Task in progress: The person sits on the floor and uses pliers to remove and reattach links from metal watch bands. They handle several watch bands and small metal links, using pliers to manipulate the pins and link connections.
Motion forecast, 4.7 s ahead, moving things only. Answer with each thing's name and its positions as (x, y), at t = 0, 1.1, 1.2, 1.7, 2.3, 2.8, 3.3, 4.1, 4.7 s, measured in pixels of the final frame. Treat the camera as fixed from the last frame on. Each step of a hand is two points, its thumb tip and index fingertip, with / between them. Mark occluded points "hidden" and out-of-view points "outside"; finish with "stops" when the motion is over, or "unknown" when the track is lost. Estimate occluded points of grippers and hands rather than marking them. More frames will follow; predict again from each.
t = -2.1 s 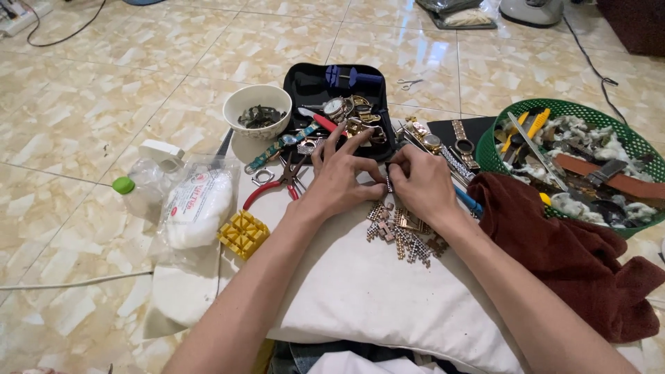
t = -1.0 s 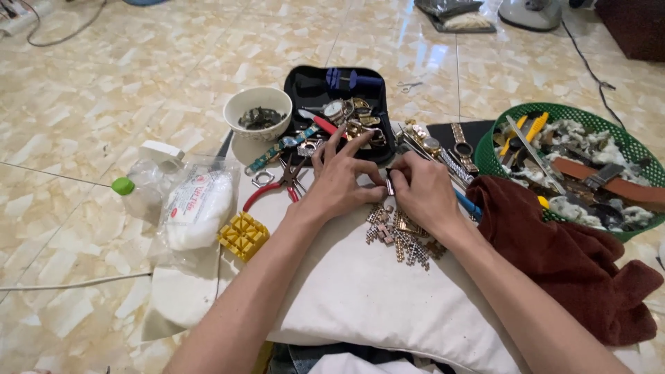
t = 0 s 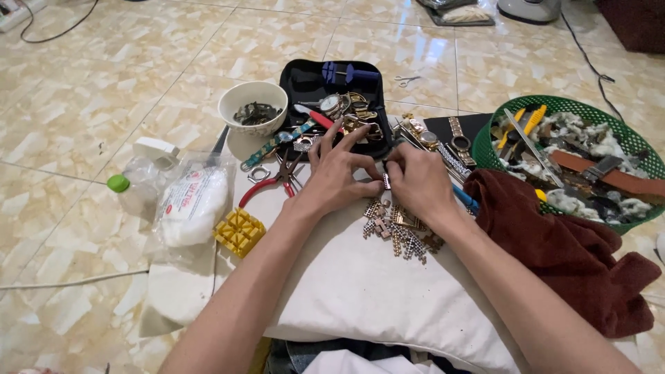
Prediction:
right hand: (390, 164)/(388, 162) (394, 166)/(391, 163) (395, 165)/(391, 162) (391, 172)/(386, 169) (395, 167)/(393, 162) (390, 166)/(390, 162) (390, 169)/(387, 166) (396, 168)/(392, 168) (396, 179)/(394, 178)

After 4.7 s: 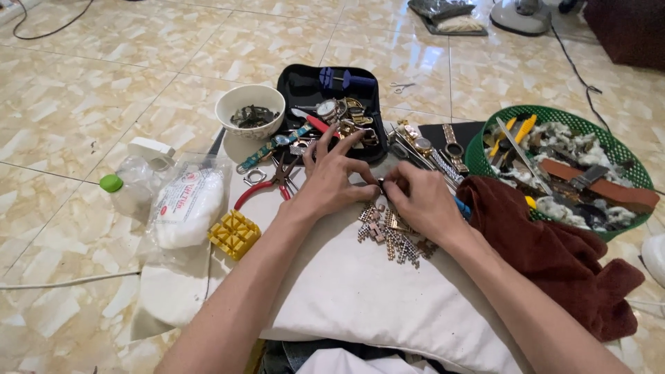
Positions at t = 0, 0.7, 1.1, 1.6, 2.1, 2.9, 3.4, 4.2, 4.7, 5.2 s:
right hand: (390, 185)/(387, 183) (393, 178)/(391, 177) (394, 187)/(392, 183) (388, 185)/(387, 183) (382, 175)/(379, 172) (388, 179)/(385, 176) (386, 176)/(380, 173) (392, 180)/(386, 178) stops

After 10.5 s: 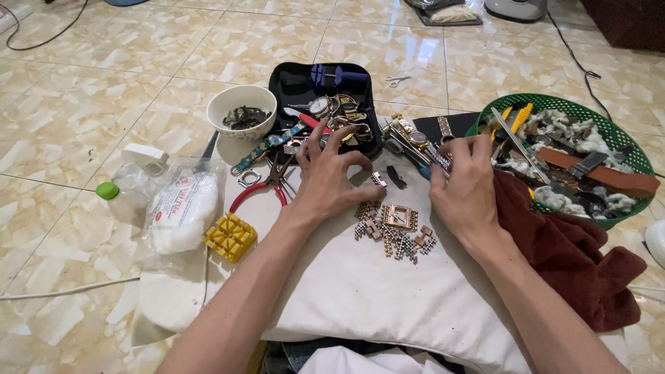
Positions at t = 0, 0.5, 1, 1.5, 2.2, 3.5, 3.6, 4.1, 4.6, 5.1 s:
metal tweezers: hidden (403, 142) (407, 144) (397, 157) (396, 163) (392, 163) (389, 160) (404, 172) (401, 157) (421, 147)
left hand: (386, 191)/(371, 173) (385, 187)/(373, 171) (346, 145)/(351, 138) (318, 128)/(323, 132) (363, 162)/(364, 133) (351, 162)/(357, 152) (348, 160)/(354, 146) (349, 163)/(355, 150) stops
right hand: (436, 164)/(439, 158) (417, 154)/(419, 152) (430, 146)/(427, 142) (407, 170)/(405, 156) (405, 178)/(406, 168) (395, 171)/(398, 166) (391, 167)/(396, 160) (409, 178)/(410, 168) (398, 165)/(396, 155) (425, 153)/(423, 144)

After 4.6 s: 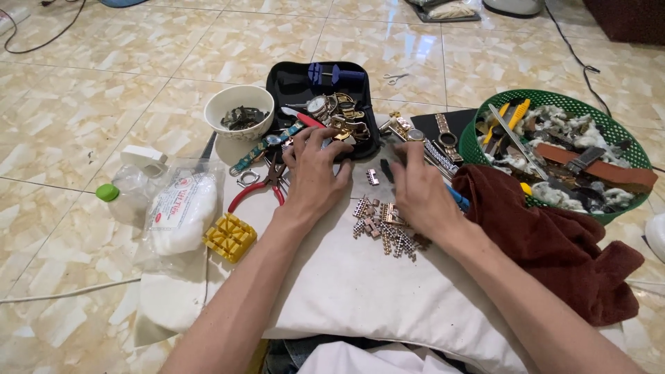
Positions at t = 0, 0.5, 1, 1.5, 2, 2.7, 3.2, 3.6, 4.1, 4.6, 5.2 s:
metal tweezers: (398, 155) (418, 145) (415, 145) (417, 147) (417, 146) (399, 156) (393, 158) (390, 158) (389, 161) (405, 163) (438, 158)
left hand: (348, 164)/(352, 151) (348, 162)/(352, 151) (359, 169)/(364, 162) (361, 172)/(365, 163) (362, 170)/(365, 163) (348, 164)/(354, 158) (318, 154)/(318, 143) (339, 156)/(334, 153) (354, 165)/(355, 158) (371, 161)/(378, 150) (378, 136)/(403, 127)
right hand: (395, 163)/(394, 153) (422, 151)/(421, 142) (413, 155)/(415, 145) (423, 153)/(420, 145) (429, 158)/(428, 150) (406, 163)/(403, 149) (402, 169)/(398, 155) (401, 168)/(396, 156) (397, 175)/(394, 160) (412, 180)/(409, 162) (439, 177)/(438, 161)

